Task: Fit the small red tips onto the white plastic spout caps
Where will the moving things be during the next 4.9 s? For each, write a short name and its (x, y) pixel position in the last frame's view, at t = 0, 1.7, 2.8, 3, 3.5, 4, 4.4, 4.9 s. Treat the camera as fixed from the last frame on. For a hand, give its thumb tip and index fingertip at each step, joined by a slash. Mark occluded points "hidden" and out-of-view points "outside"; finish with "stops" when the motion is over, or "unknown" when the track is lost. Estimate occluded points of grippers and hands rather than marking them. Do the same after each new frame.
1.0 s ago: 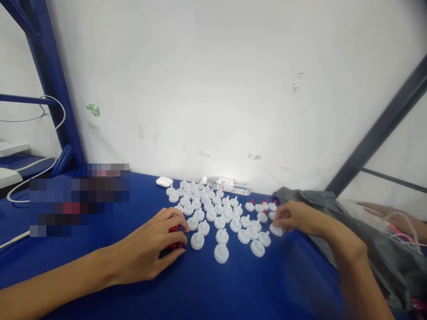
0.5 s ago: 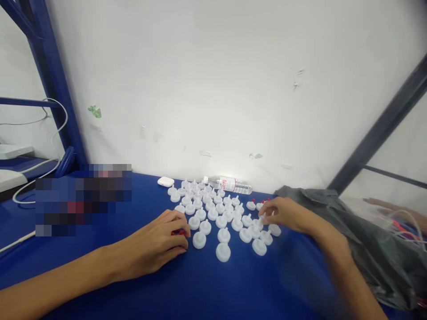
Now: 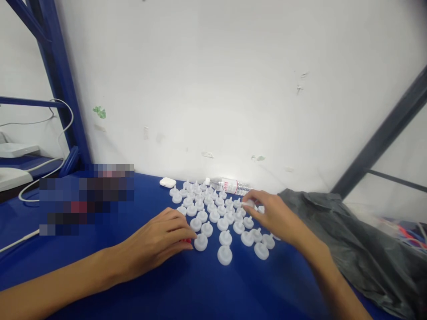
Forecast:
white plastic spout cap: (248, 205) (193, 240) (266, 219) stops
white plastic spout cap: (268, 241) (268, 241) (268, 241) (268, 241) (267, 223) (221, 224) (204, 247) (198, 244)
left hand: (190, 244)/(196, 243) (186, 238)/(186, 249) (185, 240)/(186, 251) (184, 241)/(187, 250) (187, 237)/(190, 246) (189, 237)/(190, 235) (194, 249)/(196, 246) (192, 243)/(193, 236)
right hand: (244, 205)/(243, 204) (195, 250)/(189, 253) (260, 208)/(255, 209) (265, 206)/(264, 211) (267, 220)/(271, 224) (214, 230)/(216, 221) (189, 274)/(201, 249) (191, 269)/(201, 253)

